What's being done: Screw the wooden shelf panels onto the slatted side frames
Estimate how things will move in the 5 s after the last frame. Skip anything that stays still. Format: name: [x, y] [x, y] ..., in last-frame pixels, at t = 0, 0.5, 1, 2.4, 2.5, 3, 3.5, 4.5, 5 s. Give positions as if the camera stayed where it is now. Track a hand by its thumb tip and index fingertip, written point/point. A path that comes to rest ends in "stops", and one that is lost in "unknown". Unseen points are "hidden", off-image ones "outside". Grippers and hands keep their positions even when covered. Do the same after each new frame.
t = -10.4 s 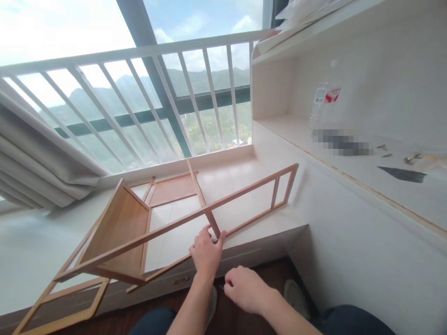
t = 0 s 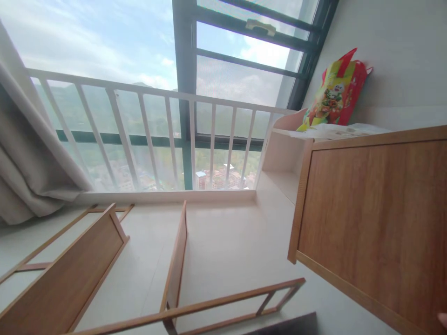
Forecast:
small wooden shelf panel: hidden hidden [257, 243] [256, 256] [256, 254] [261, 243] [262, 241] [260, 249] [259, 253]

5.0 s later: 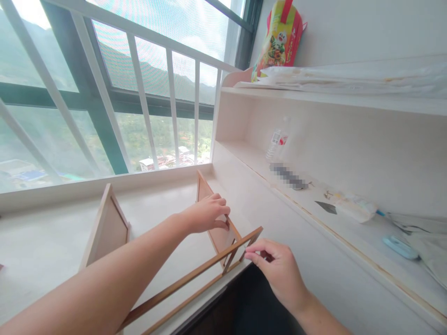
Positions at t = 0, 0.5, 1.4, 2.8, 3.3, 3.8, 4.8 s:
small wooden shelf panel: [217, 223] [216, 221] [212, 213] stops
left hand: [229, 230]/[224, 222] [228, 229]/[222, 223] [234, 235]/[238, 242] [247, 252]/[234, 246] stops
right hand: [246, 253]/[247, 257] [244, 249]/[244, 254] [242, 245]/[246, 251] [249, 300]/[246, 299] unknown

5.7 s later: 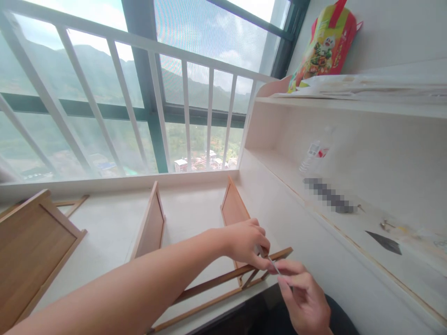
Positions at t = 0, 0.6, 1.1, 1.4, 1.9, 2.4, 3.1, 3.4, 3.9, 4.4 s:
small wooden shelf panel: [237, 220] [236, 217] [234, 218] [234, 218] [239, 215] [255, 216] [253, 218] [250, 214] stops
silver hex key: [275, 268] [280, 274] [283, 275] [282, 277] [279, 271] [282, 261] [281, 279] [282, 280] [287, 278] [287, 277]
left hand: [272, 273]/[263, 261] [273, 277]/[263, 263] [276, 279]/[261, 264] [275, 278]/[263, 264] [274, 269]/[265, 260] [279, 264]/[269, 257] stops
right hand: [284, 281]/[285, 284] [283, 284]/[284, 289] [287, 287]/[290, 290] [288, 288]/[291, 292] [284, 282]/[285, 286] [292, 284]/[300, 286] [290, 296]/[300, 310] [294, 296]/[306, 312] [296, 292]/[304, 305] [295, 287]/[301, 299]

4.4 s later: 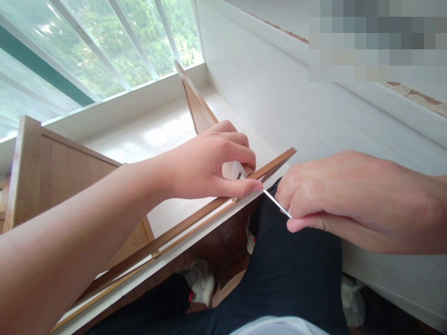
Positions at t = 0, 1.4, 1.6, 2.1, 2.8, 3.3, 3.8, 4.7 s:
silver hex key: [277, 204] [274, 199] [274, 199] [275, 199] [275, 197] [269, 195] [272, 199] [272, 196]
right hand: [291, 219]/[301, 230] [287, 216]/[309, 217] [286, 214]/[299, 214] [284, 214]/[288, 208] [285, 211]/[278, 206] [291, 220]/[265, 215] [298, 221]/[280, 237] [288, 236]/[285, 236]

